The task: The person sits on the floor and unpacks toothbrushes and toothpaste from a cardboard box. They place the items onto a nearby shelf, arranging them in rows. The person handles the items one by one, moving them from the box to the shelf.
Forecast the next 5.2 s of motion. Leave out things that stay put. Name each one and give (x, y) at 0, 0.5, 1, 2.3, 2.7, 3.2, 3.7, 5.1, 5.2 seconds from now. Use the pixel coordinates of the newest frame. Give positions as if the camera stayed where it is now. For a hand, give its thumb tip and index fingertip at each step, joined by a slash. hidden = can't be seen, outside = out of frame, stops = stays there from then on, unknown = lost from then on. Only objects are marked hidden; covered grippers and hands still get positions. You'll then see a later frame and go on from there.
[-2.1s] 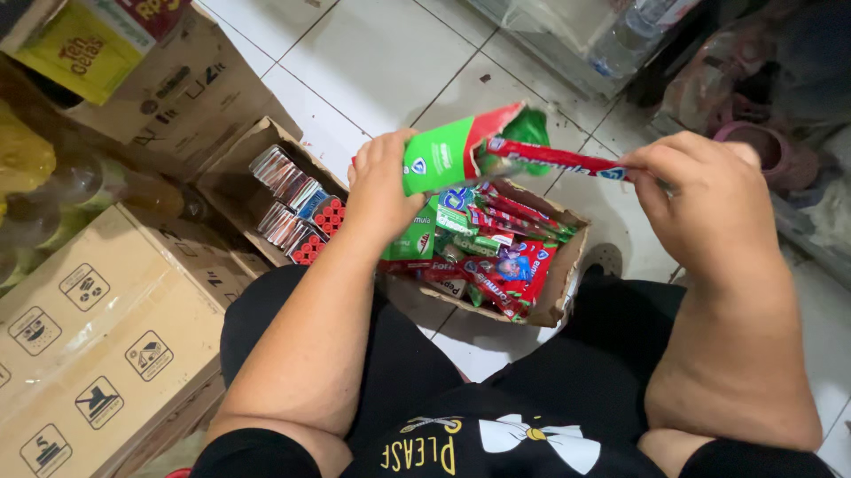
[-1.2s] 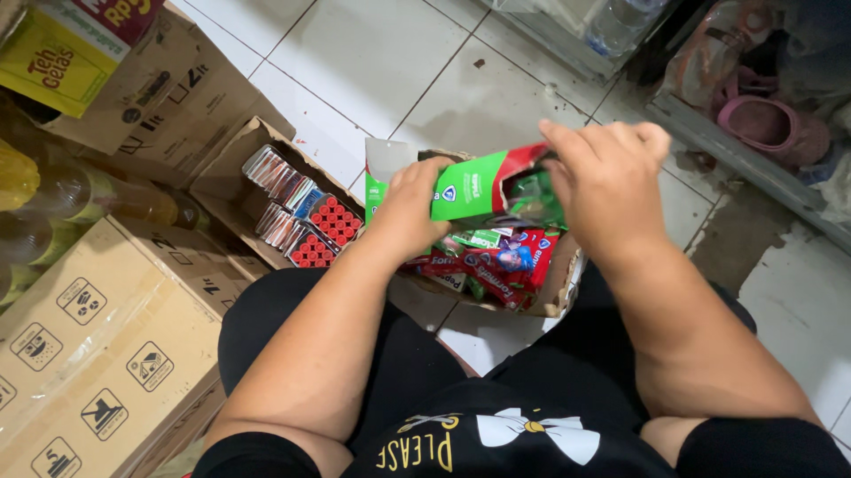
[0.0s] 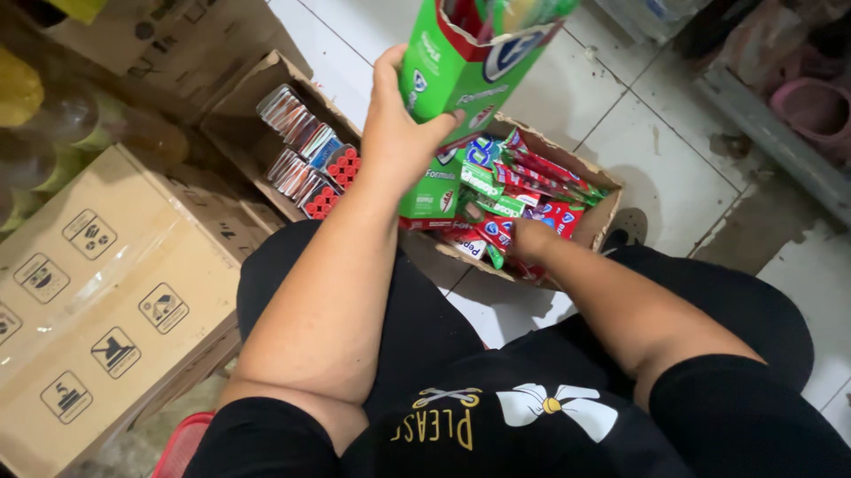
green Formula display box with torn rim: (465, 66) (480, 65) (519, 120) (449, 76) (463, 66) (501, 131) (499, 113) (432, 66) (442, 61)
red and green pack with pink toothbrush: (512, 228) (732, 121) (646, 74) (471, 32) (504, 24) hidden hidden hidden hidden
red and blue toothbrush pack: (494, 227) (494, 227) (494, 227) (494, 245) (559, 196) (596, 159) (552, 49) (414, 10) (421, 2)
red and green pack with purple toothbrush: hidden hidden hidden hidden (521, 232) (521, 232) (521, 232) (550, 130) (599, 121)
left hand: (457, 114)/(407, 46) (470, 125)/(427, 59) (495, 180)/(478, 109) (446, 125)/(390, 60) (448, 128)/(402, 58) (450, 172)/(459, 100) (482, 166)/(451, 96) (432, 112)/(370, 59) (439, 116)/(380, 64)
right hand: (511, 253)/(519, 238) (673, 169)/(679, 150) (561, 134)/(612, 84) (521, 262)/(529, 242) (618, 226)/(605, 190) (639, 189)/(632, 149) (602, 123)/(655, 31) (586, 138)/(576, 122) (624, 139)/(626, 111)

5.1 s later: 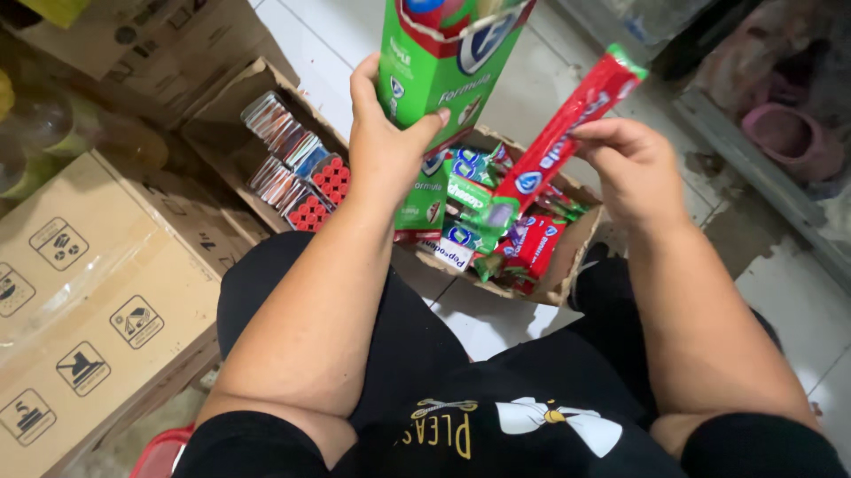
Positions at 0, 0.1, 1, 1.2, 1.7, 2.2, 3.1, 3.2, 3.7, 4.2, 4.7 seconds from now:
green Formula display box with torn rim: (445, 66) (456, 62) (541, 152) (539, 152) (540, 150) (515, 120) (501, 92) (510, 96) (544, 150) (545, 138) (538, 130)
red and blue toothbrush pack: (432, 8) (439, 0) (601, 91) (598, 88) (612, 90) (519, 66) (494, 13) (526, 9) (644, 104) (617, 40) hidden
red and green pack with purple toothbrush: (558, 139) (612, 135) (693, 103) (660, 93) (612, 148) (569, 81) (548, 28) (564, 54) (568, 57) (571, 60) (574, 63)
red and green pack with yellow toothbrush: hidden hidden hidden hidden hidden hidden (576, 201) (674, 163) (666, 151) (575, 114) (518, 57)
left hand: (442, 113)/(382, 54) (449, 119)/(392, 60) (523, 205)/(501, 131) (520, 204)/(497, 130) (519, 200)/(501, 126) (502, 165)/(462, 96) (491, 145)/(439, 83) (491, 153)/(449, 85) (502, 204)/(500, 134) (522, 189)/(494, 115) (519, 174)/(475, 107)
right hand: (591, 150)/(583, 133) (632, 153)/(635, 126) (625, 171)/(645, 158) (647, 158)/(751, 117) (654, 162)/(655, 140) (535, 216)/(532, 195) (648, 145)/(670, 143) (787, 139)/(808, 118) (723, 155)/(752, 159) (612, 174)/(773, 104) (606, 147)/(631, 111)

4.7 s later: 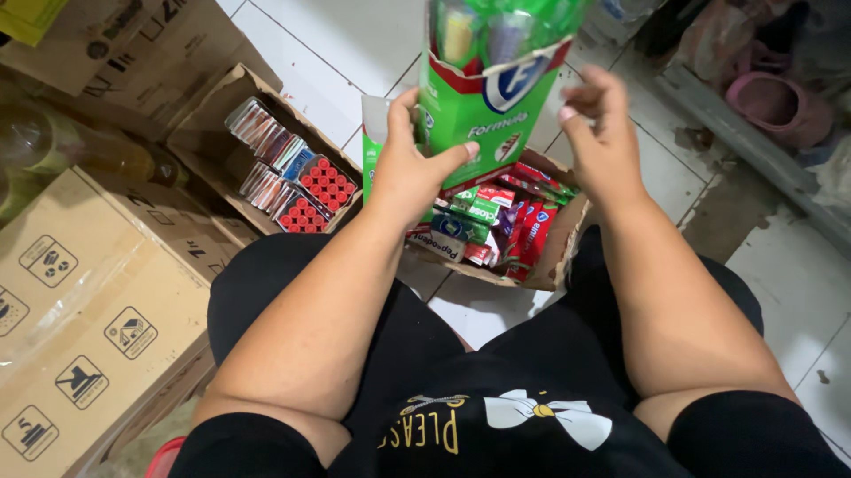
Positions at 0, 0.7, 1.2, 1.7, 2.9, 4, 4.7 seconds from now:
green Formula display box with torn rim: (485, 106) (443, 86) (454, 85) (488, 123) (503, 115) (499, 120) (508, 108)
red and blue toothbrush pack: hidden hidden hidden outside (543, 43) (576, 82) outside
red and green pack with purple toothbrush: (508, 37) hidden hidden (526, 71) hidden hidden (519, 52)
red and green pack with yellow toothbrush: (456, 37) hidden hidden (479, 59) (497, 95) (524, 122) (476, 57)
red and green pack with yellow toothbrush: (539, 179) (521, 180) (557, 133) (796, 122) (710, 126) (606, 109) hidden
left hand: (472, 151)/(424, 91) (451, 130)/(397, 85) (455, 118)/(398, 70) (470, 167)/(430, 103) (468, 188)/(438, 118) (458, 191)/(443, 120) (476, 156)/(439, 91)
right hand: (559, 120)/(581, 82) (528, 214)/(515, 194) (584, 153)/(573, 136) (699, 117)/(715, 118) (598, 123)/(609, 107) (649, 99)/(718, 54) (538, 144)/(629, 56)

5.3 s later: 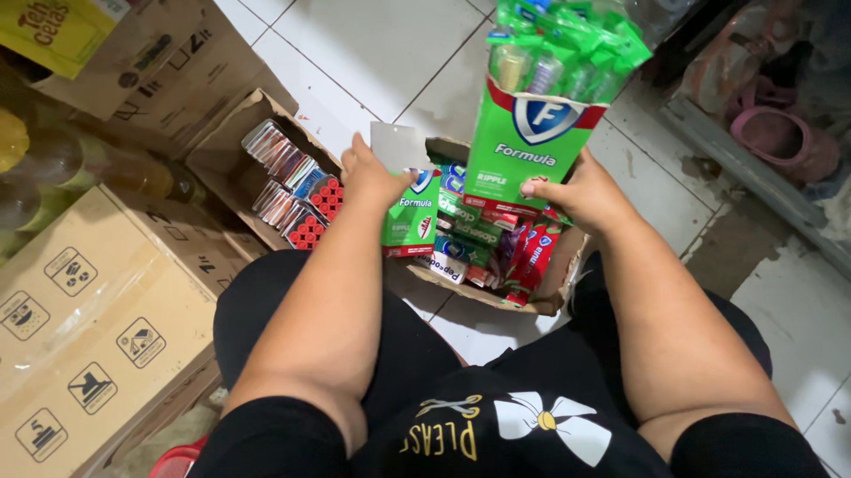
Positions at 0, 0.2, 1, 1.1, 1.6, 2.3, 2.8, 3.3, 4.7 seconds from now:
green Formula display box with torn rim: (532, 143) (541, 141) (426, 224) (415, 240) (421, 231) stops
green Formula display box with tall back flap: (410, 206) (401, 198) (275, 76) (294, 72) (367, 87) (384, 86) (409, 89) (417, 99) (491, 167)
red and green pack with yellow toothbrush: hidden hidden hidden hidden hidden hidden (536, 231) (498, 232) (642, 75)
left hand: (417, 177)/(349, 131) (402, 213)/(344, 161) (266, 115)/(195, 92) (276, 108)/(228, 94) (342, 112)/(297, 91) (340, 95)/(303, 72) (368, 90)/(324, 69) (388, 108)/(346, 75) (470, 214)/(458, 133)
right hand: (524, 187)/(541, 136) (526, 189)/(539, 144) (452, 246)/(451, 205) (441, 256)/(441, 218) (480, 219)/(477, 185) (506, 242)/(498, 238) (557, 224)/(559, 208) (513, 213)/(513, 198) (592, 133)/(613, 134)

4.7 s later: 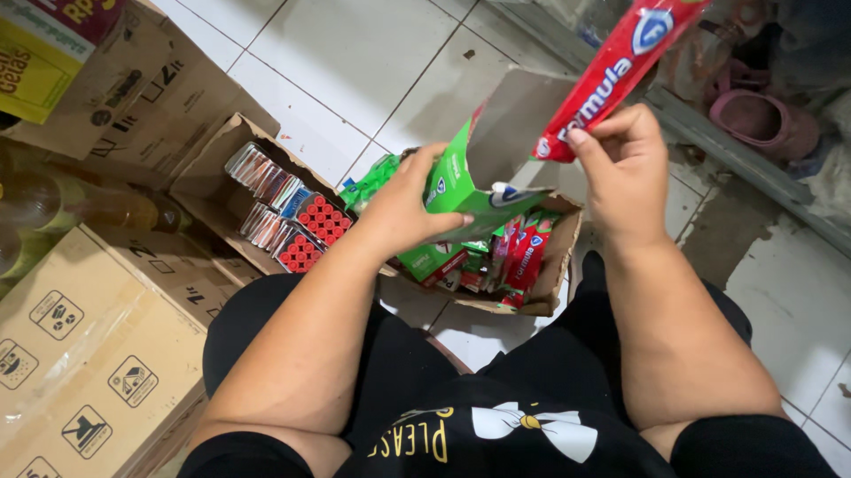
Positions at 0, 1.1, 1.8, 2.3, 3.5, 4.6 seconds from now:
green Formula display box with tall back flap: (481, 175) (441, 148) (419, 138) (439, 153) (445, 148) (440, 142)
red and green pack with yellow toothbrush: (614, 73) (499, 126) (469, 118) (486, 158) hidden hidden
red and green toothbrush pack: hidden hidden (544, 176) (581, 119) (497, 127) (487, 120)
red and green toothbrush pack: hidden (500, 240) (500, 240) (500, 240) (500, 240) (573, 191)
left hand: (467, 222)/(446, 145) (439, 193)/(405, 118) (421, 185)/(383, 113) (422, 204)/(409, 129) (428, 199)/(412, 121) (429, 190)/(409, 112)
right hand: (574, 132)/(595, 130) (551, 162)/(552, 150) (563, 182)/(572, 167) (675, 107)/(701, 95) (540, 165)/(546, 151) (567, 208)/(561, 193)

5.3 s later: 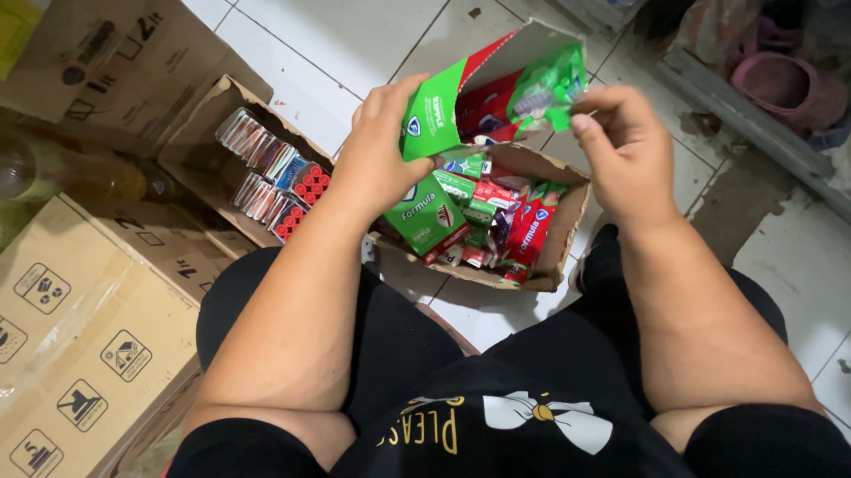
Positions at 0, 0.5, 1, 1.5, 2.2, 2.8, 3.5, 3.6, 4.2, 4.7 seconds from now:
green Formula display box with tall back flap: (452, 109) (433, 97) (432, 83) (437, 94) (446, 111) (449, 113) (460, 120) (458, 119) (451, 115) (454, 113)
red and green toothbrush pack: (532, 104) (509, 72) (499, 58) (502, 66) (508, 83) (513, 96) hidden hidden hidden hidden
red and green pack with pink toothbrush: hidden (513, 183) (517, 185) (579, 220) (563, 104) (625, 13) (623, 80) (598, 105) (547, 116) (523, 126)
left hand: (432, 167)/(424, 78) (425, 154)/(400, 63) (420, 148)/(393, 56) (429, 151)/(398, 67) (437, 167)/(414, 85) (439, 170)/(419, 87) (443, 178)/(431, 95) (440, 173)/(429, 93) (439, 170)/(424, 87) (439, 165)/(420, 82)
right hand: (573, 122)/(594, 85) (528, 212)/(510, 196) (529, 192)/(526, 180) (596, 135)/(592, 113) (606, 108)/(619, 102) (579, 122)/(588, 87) (533, 124)/(529, 103) (524, 132)/(517, 116) (591, 100)/(615, 70) (548, 133)/(566, 103)

